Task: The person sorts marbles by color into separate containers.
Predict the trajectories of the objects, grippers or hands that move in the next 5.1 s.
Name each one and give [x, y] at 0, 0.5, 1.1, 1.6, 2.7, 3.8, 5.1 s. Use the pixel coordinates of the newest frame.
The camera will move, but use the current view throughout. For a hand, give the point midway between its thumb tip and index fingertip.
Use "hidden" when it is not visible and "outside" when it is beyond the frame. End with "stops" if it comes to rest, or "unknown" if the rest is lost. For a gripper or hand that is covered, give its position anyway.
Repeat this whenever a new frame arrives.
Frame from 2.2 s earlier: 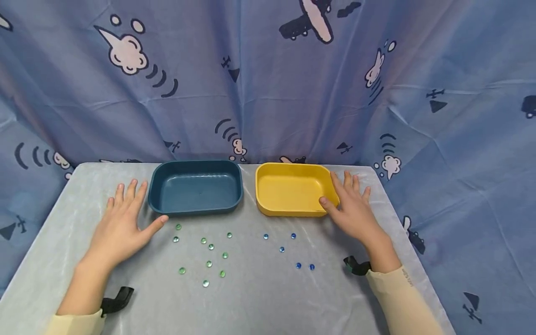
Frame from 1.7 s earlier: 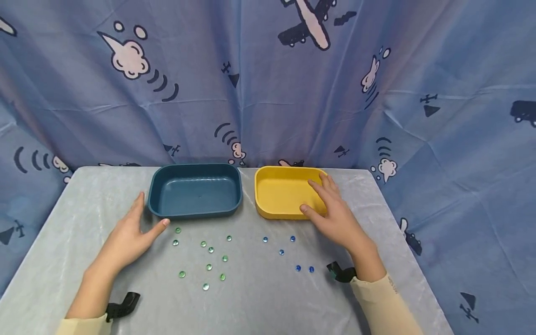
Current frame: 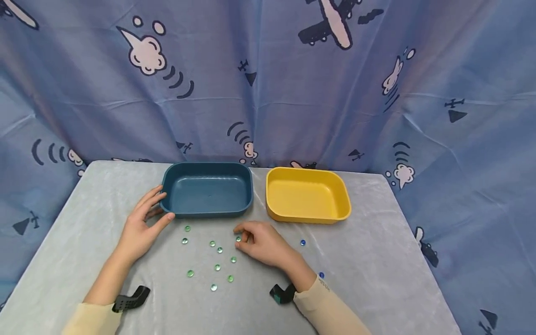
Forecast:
green glass marble: [238, 238] [239, 240] [239, 239] [240, 231] [235, 205] [236, 201] [244, 209]
right hand: [243, 239] [244, 241] [245, 240] [247, 233] [241, 207] [242, 203] [233, 214]

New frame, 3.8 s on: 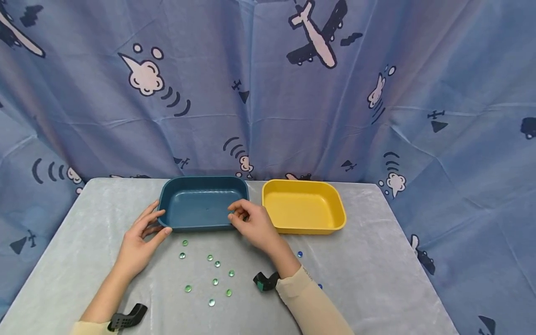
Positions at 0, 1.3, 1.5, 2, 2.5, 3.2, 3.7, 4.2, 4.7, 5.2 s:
green glass marble: [231, 212] [240, 219] stops
green glass marble: [210, 258] [210, 258] [210, 258] [210, 258] [210, 258] [210, 255] [209, 255] [208, 253] [203, 254] [208, 241]
right hand: [238, 214] [229, 225] [223, 234] [214, 249] [214, 256] [215, 258] [215, 258] [213, 257] [208, 256] [215, 244]

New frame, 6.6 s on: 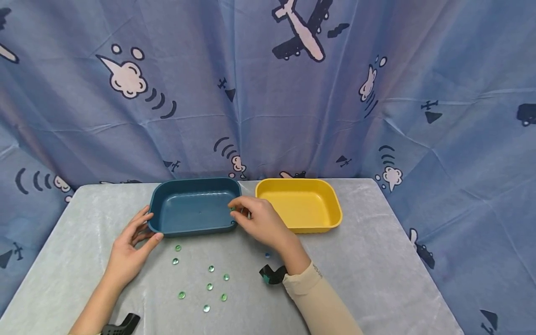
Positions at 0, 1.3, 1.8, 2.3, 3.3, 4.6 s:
green glass marble: [232, 208] [225, 207] [223, 208] [224, 223] stops
right hand: [238, 212] [232, 210] [231, 210] [231, 211] [206, 231] [183, 252]

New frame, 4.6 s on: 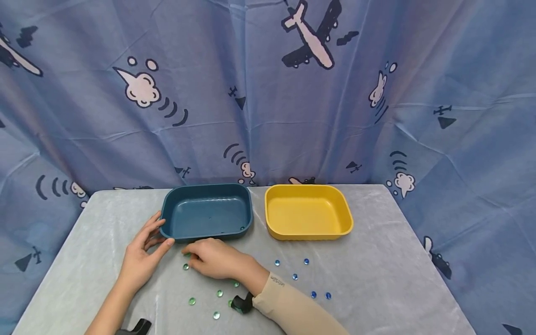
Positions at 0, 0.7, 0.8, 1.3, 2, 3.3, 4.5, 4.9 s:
green glass marble: [188, 254] [192, 254] [194, 255] [195, 256] [188, 257] [212, 219] [178, 224] [178, 224]
right hand: [193, 257] [197, 256] [198, 257] [201, 260] [193, 261] [216, 222] [229, 211] [222, 217]

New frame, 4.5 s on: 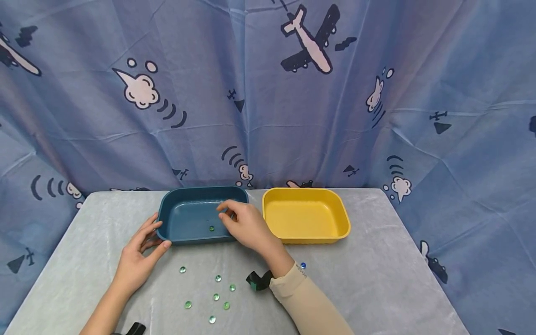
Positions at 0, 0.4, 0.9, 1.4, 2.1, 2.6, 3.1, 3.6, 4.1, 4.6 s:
right hand: [227, 213] [219, 220] [207, 233] [195, 247] [187, 267] [188, 271] [191, 268] [191, 270] stops

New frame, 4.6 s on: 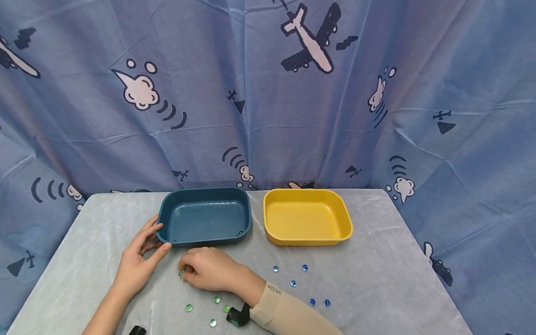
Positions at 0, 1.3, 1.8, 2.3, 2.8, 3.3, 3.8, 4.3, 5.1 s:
green glass marble: [181, 274] [185, 252] [198, 238] [213, 224] [226, 214] [232, 211] [234, 230] hidden hidden
right hand: [190, 275] [195, 254] [206, 239] [221, 226] [234, 215] [240, 212] [242, 211] [232, 215] [234, 238]

